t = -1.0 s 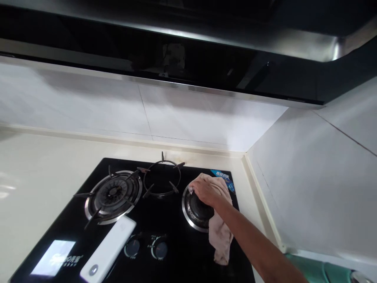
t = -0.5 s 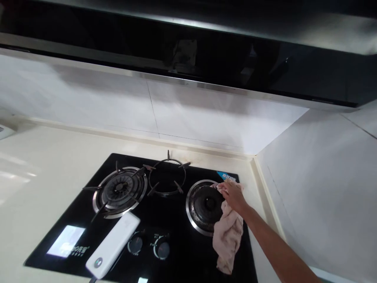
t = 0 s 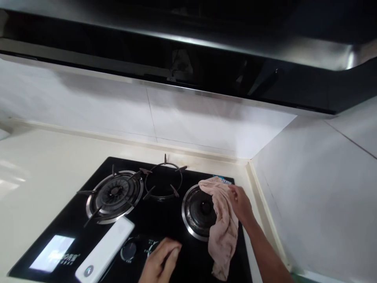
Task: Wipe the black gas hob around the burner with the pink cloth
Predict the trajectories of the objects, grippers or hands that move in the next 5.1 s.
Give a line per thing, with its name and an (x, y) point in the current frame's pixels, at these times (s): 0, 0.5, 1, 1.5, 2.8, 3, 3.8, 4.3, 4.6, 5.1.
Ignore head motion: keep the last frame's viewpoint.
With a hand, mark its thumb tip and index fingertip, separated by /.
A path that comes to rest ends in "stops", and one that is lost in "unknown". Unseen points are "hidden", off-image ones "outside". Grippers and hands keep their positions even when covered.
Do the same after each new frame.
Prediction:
pink cloth: (224, 223) (219, 216) (198, 188) (194, 196) (199, 214) (200, 223) (190, 205) (203, 228) (208, 223) (210, 223)
left hand: (183, 242)/(189, 242) (215, 194)/(214, 190) (200, 212)/(191, 199) (194, 220)/(190, 205) (197, 219)/(187, 195) (202, 212)/(193, 190) (200, 253)/(187, 219) (192, 209)/(194, 199) (193, 222)/(191, 210) (205, 247)/(198, 228)
right hand: (227, 193)/(224, 189) (220, 192)/(216, 187) (191, 189)/(184, 188) (199, 187)/(200, 191) (199, 189)/(197, 190) (200, 187)/(199, 190) (185, 224)/(183, 227) (200, 253)/(193, 247) (221, 242)/(213, 239) (234, 225)/(230, 218)

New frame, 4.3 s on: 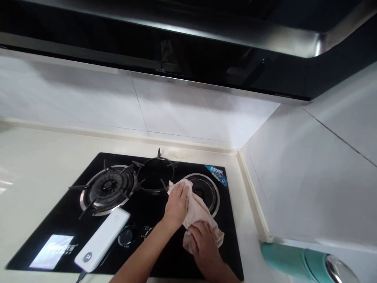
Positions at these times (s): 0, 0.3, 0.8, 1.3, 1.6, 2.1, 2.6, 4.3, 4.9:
pink cloth: (196, 213) (201, 209) (203, 209) (208, 204) (210, 202) (219, 210) (200, 230) (194, 241) (181, 224)
left hand: (185, 197)/(187, 188) (187, 209)/(185, 198) (198, 230)/(192, 214) (213, 243)/(210, 216) (227, 240)/(221, 214) (218, 237)/(215, 217) (190, 227)/(191, 215) (183, 244)/(187, 240) (182, 244)/(181, 226)
right hand: (194, 235)/(187, 230) (213, 224)/(206, 223) (224, 209)/(221, 204) (193, 173)/(193, 176) (186, 182)/(186, 185) (210, 184)/(207, 183) (208, 216)/(206, 219) (192, 224)/(186, 218) unknown

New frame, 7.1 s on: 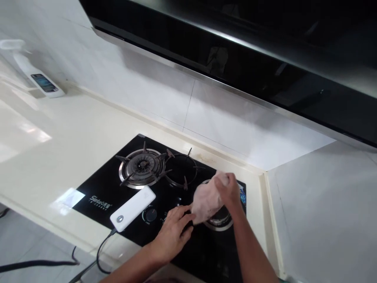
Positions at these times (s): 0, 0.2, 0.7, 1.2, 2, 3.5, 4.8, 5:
pink cloth: (207, 199) (223, 172) (209, 175) (196, 205) (213, 223) (234, 202) (235, 200) (226, 177)
left hand: (187, 227)/(195, 218) (186, 231)/(194, 224) (181, 228)/(187, 224) (180, 221)/(186, 218) (202, 247)/(205, 219) (196, 243)/(204, 239) (196, 248)/(204, 242) (196, 248)/(204, 242)
right hand: (216, 178)/(222, 177) (229, 159)/(237, 158) (201, 180)/(207, 173) (191, 222)/(194, 209) (211, 234)/(215, 227) (223, 189)/(220, 185) (224, 186)/(226, 190) (206, 182)/(207, 182)

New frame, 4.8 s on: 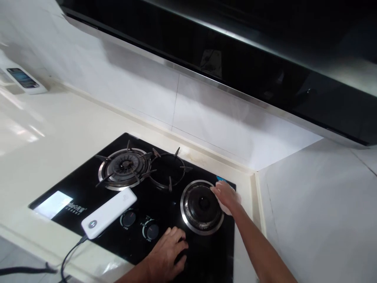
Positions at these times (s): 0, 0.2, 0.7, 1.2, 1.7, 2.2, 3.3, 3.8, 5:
pink cloth: (223, 203) (214, 179) (224, 201) (226, 215) (214, 179) (228, 209) (214, 184) (239, 231) (230, 236)
right hand: (212, 188)/(215, 193) (194, 184)/(195, 184) (215, 191)/(218, 196) (218, 195)/(217, 199) (196, 182)/(195, 184) (215, 192)/(217, 197) (205, 184)/(206, 184) (218, 216)/(217, 218) (240, 234)/(237, 226)

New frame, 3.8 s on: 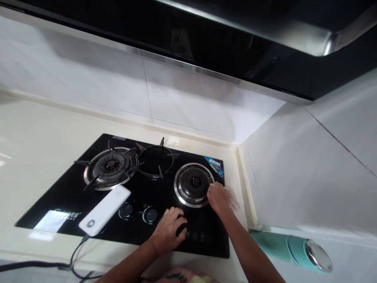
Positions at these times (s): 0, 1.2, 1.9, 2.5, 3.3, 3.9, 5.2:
pink cloth: (229, 197) (222, 203) (215, 177) (214, 199) (208, 172) (190, 162) (179, 165)
right hand: (209, 191)/(209, 192) (229, 199)/(226, 194) (212, 180)/(208, 173) (212, 196)/(208, 194) (203, 170)/(199, 169) (186, 166)/(186, 165) (177, 172)/(175, 173)

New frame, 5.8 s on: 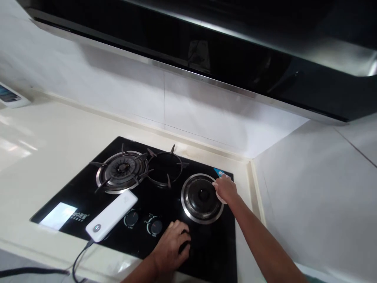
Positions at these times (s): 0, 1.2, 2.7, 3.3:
pink cloth: (220, 193) (224, 235) (192, 218) (195, 219)
left hand: (185, 244)/(190, 242) (185, 237)/(188, 236) (191, 214)/(188, 200) (182, 211)/(187, 202)
right hand: (215, 183)/(216, 186) (225, 228)/(225, 222) (197, 227)/(206, 205) (218, 209)/(209, 213)

